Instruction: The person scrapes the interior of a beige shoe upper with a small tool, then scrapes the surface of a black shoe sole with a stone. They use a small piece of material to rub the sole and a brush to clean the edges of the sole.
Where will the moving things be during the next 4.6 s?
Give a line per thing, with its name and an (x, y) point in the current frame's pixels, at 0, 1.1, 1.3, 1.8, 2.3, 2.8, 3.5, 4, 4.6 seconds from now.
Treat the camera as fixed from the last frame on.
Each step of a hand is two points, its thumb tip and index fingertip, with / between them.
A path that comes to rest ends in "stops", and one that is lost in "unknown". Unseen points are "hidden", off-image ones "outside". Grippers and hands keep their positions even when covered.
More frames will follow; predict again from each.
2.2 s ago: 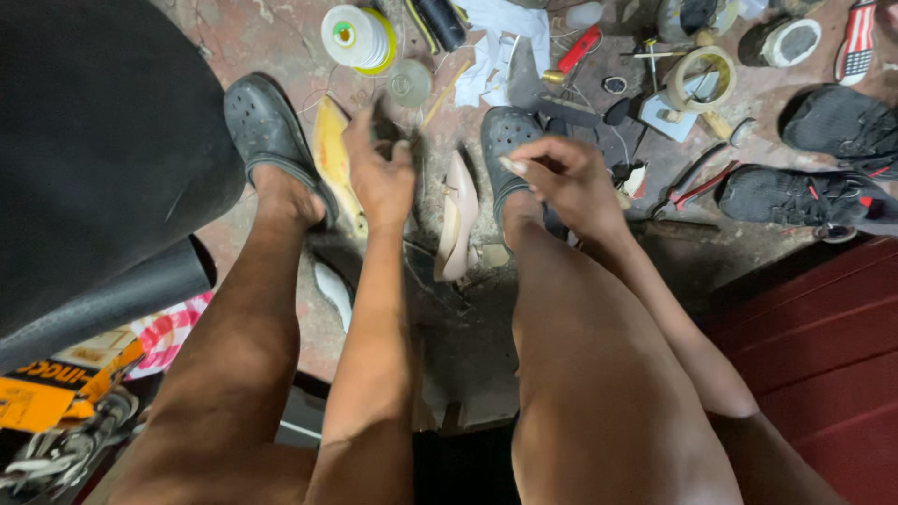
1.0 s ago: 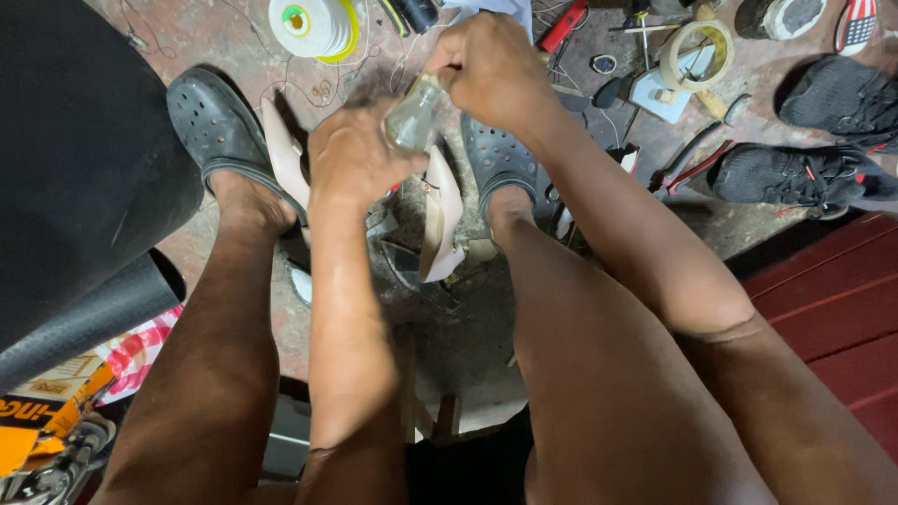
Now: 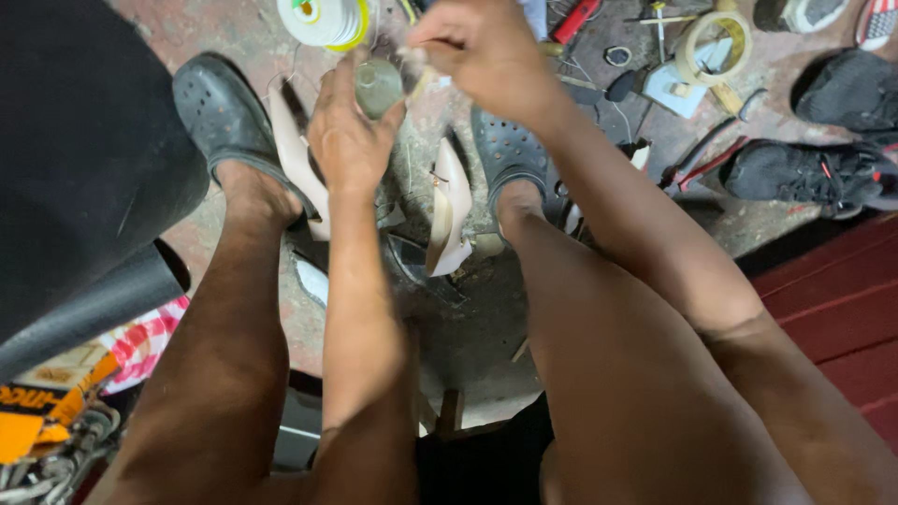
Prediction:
beige heeled shoe with yellow underside: (296, 159) (296, 159) (296, 159) (231, 275) outside outside outside outside outside
small pale wad of rubbing material: (410, 55) (474, 154) (483, 161) (474, 173) hidden outside outside outside outside
left hand: (399, 108)/(358, 52) (309, 190)/(321, 171) (301, 196)/(307, 173) (243, 247)/(230, 228) outside outside outside outside outside
right hand: (422, 52)/(409, 41) (485, 146)/(475, 140) (497, 160)/(490, 159) (483, 184)/(471, 166) unknown

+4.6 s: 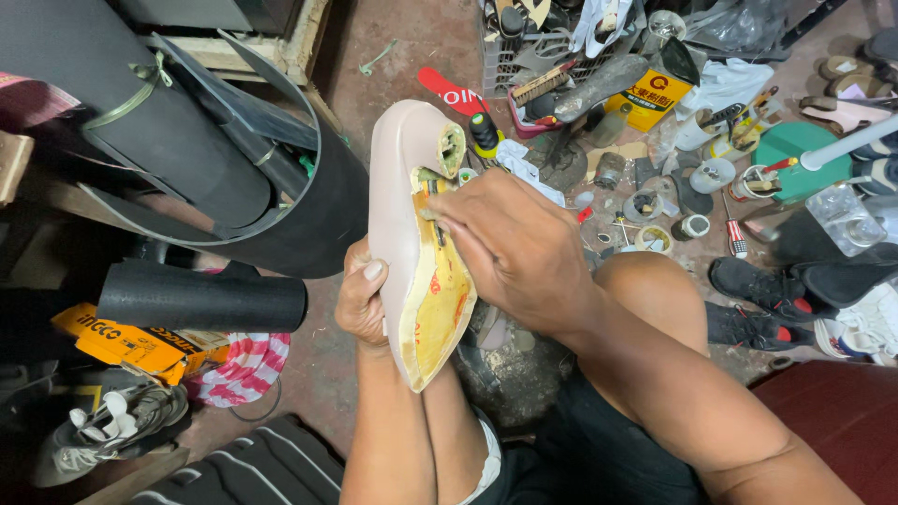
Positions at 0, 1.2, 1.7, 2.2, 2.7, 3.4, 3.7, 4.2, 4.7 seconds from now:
beige heeled shoe with yellow underside: (417, 244) (398, 237) (384, 234) (384, 234) (381, 229) (388, 223) (393, 232) (396, 231) (382, 223)
small pale wad of rubbing material: (427, 212) (408, 246) (394, 272) (391, 265) (390, 301) (400, 252) (405, 245) (409, 249) (394, 320)
left hand: (370, 268)/(423, 228) (360, 261)/(399, 213) (354, 251)/(379, 199) (355, 252)/(378, 199) (345, 240)/(373, 200) (359, 255)/(399, 224) (364, 266)/(400, 226) (362, 256)/(395, 215) (342, 228)/(358, 195)
right hand: (449, 222)/(437, 201) (437, 253)/(413, 238) (422, 279)/(398, 266) (417, 270)/(402, 259) (410, 302)/(395, 291) (414, 252)/(411, 242) (421, 245)/(415, 233) (424, 250)/(413, 239) (419, 329)/(403, 319)

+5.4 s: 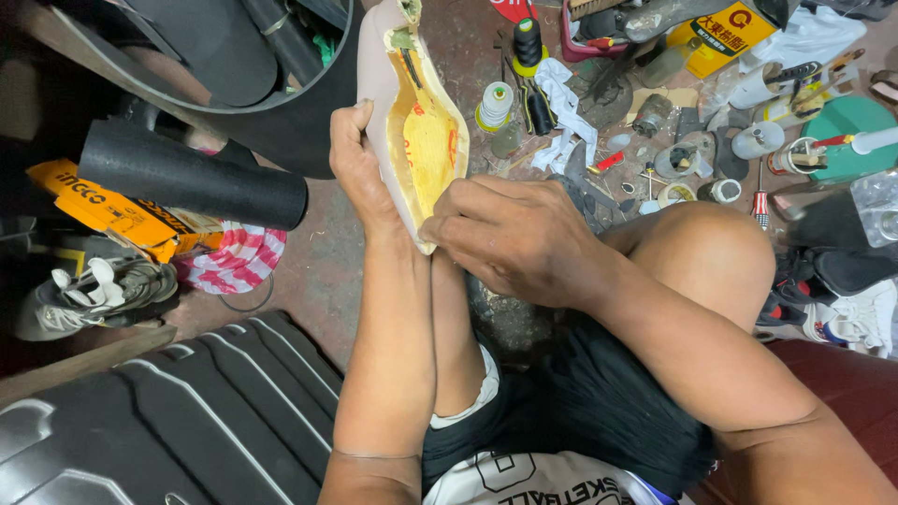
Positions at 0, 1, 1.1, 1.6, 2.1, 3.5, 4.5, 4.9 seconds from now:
beige heeled shoe with yellow underside: (415, 119) (409, 116) (409, 120) (412, 120) (409, 124) (454, 133) (473, 143) (492, 146)
small pale wad of rubbing material: (425, 236) (430, 242) (431, 237) (436, 227) (441, 218) (496, 126) (522, 43) (518, 44)
left hand: (360, 103)/(386, 95) (349, 104)/(386, 79) (351, 108)/(385, 84) (351, 105)/(377, 93) (345, 109)/(379, 83) (390, 138)/(437, 96) (413, 127)/(464, 81) (439, 132)/(493, 93)
right hand: (445, 244)/(437, 231) (457, 258)/(439, 240) (452, 246)/(441, 235) (455, 224)/(444, 211) (455, 212)/(450, 199) (500, 131)/(511, 120) (538, 59)/(553, 41) (536, 48)/(549, 51)

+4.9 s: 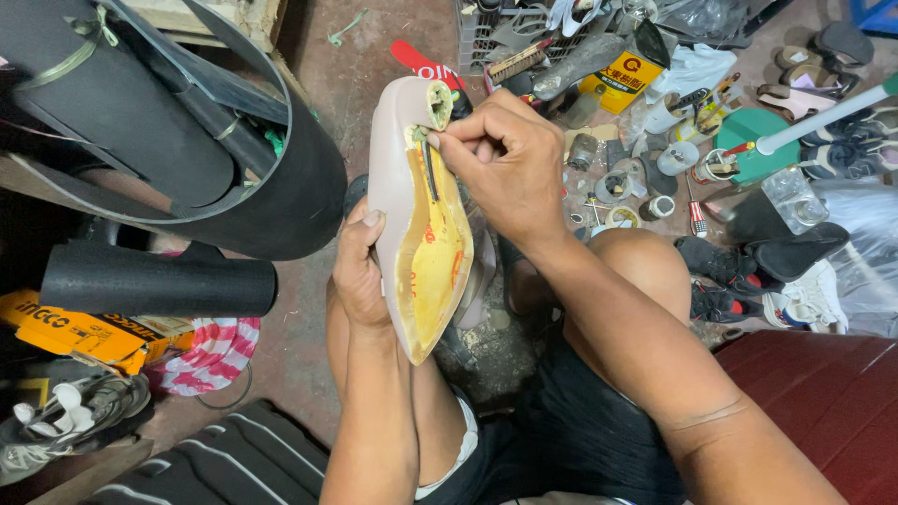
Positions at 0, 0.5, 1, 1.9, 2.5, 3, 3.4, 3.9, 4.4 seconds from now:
beige heeled shoe with yellow underside: (421, 217) (426, 218) (428, 204) (423, 194) (426, 220) (434, 226) (419, 223) stops
small pale wad of rubbing material: (424, 133) (416, 132) (427, 131) (435, 138) (436, 160) (432, 142) (477, 135) (437, 140) (438, 139)
left hand: (371, 215)/(414, 173) (379, 214)/(408, 175) (408, 218)/(432, 205) (429, 227)/(435, 228) (397, 212)/(416, 183) (388, 214)/(417, 184) (371, 214)/(411, 174) (385, 216)/(416, 182) (370, 217)/(410, 177)
right hand: (440, 134)/(451, 135) (429, 132)/(438, 130) (437, 131)/(439, 137) (445, 138)/(451, 151) (441, 163)/(444, 161) (443, 142)/(453, 143) (478, 142)/(485, 144) (442, 137)/(453, 143) (445, 143)/(458, 144)

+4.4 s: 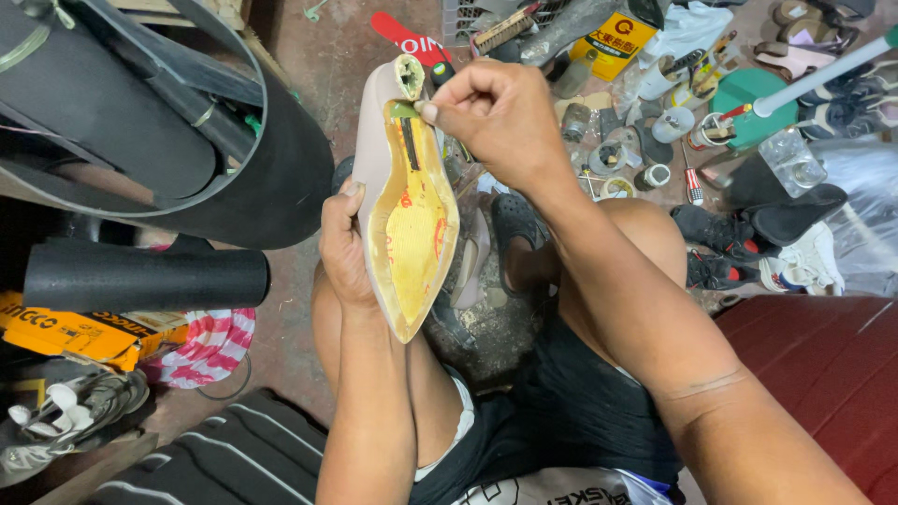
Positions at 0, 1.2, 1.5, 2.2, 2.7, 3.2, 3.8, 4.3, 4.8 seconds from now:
beige heeled shoe with yellow underside: (407, 196) (411, 196) (399, 199) (383, 198) (372, 195) (359, 190) (346, 182) (341, 176) (337, 175)
small pale wad of rubbing material: (421, 108) (413, 106) (438, 129) (436, 144) (408, 201) (393, 218) (366, 281) (365, 282) (362, 301)
left hand: (353, 193)/(393, 150) (356, 192)/(400, 149) (341, 200)/(391, 153) (323, 213)/(369, 166) (310, 204)/(355, 169) (303, 205)/(336, 154) (289, 188)/(323, 158) (282, 185)/(318, 159) (280, 188)/(317, 158)
right hand: (429, 112)/(442, 113) (422, 102)/(433, 100) (449, 129)/(454, 125) (452, 142)/(455, 137) (425, 199)/(426, 187) (406, 218)/(407, 206) (379, 284)/(376, 269) (379, 286)/(374, 270) (375, 298)/(369, 288)

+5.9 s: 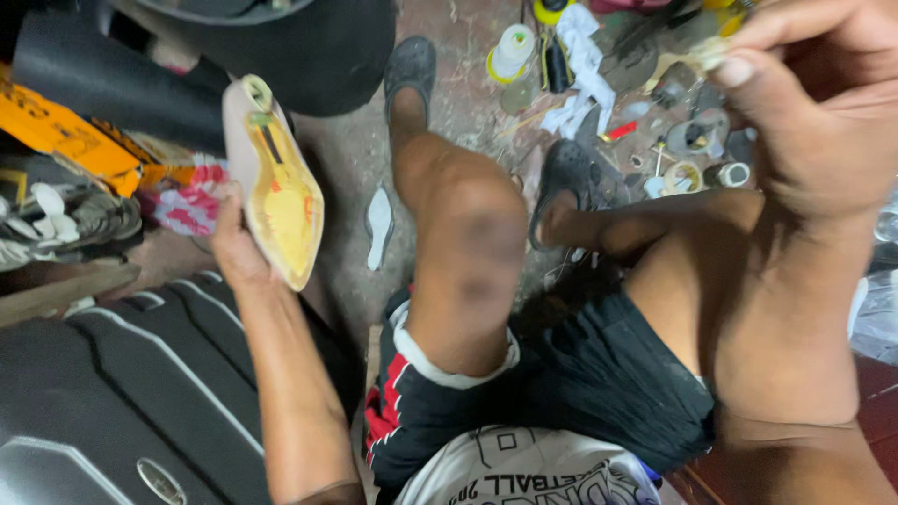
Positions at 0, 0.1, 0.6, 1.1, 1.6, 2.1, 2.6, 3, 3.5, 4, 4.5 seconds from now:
beige heeled shoe with yellow underside: (274, 182) (299, 214) (316, 239) (324, 243) (343, 245) stops
beige heeled shoe with white underside: (530, 175) (530, 175) (530, 175) (530, 175) (530, 175) (530, 175) (530, 175) (547, 159) (663, 87) (671, 163) (783, 230)
small pale wad of rubbing material: (709, 55) (719, 60) (701, 90) (683, 93) (708, 78) (803, 154) (888, 222) (862, 238) (831, 315) (660, 287) (637, 280)
left hand: (232, 186)/(258, 157) (267, 217)/(279, 202) (300, 247)/(304, 237) (316, 251)/(319, 243) (319, 254)/(317, 253) (320, 137)/(320, 122) (535, 191)/(513, 190) (526, 203)/(518, 195) (609, 232)/(613, 180) (597, 284)/(591, 248) (625, 294)/(634, 264)
right hand: (729, 64)/(743, 64) (745, 77)/(749, 81) (718, 110)/(712, 121) (698, 99)/(702, 114) (702, 91)/(705, 107) outside (892, 239)/(876, 245) (868, 243)/(858, 253) (838, 326)/(861, 317) (671, 289)/(679, 287) (647, 284)/(659, 291)

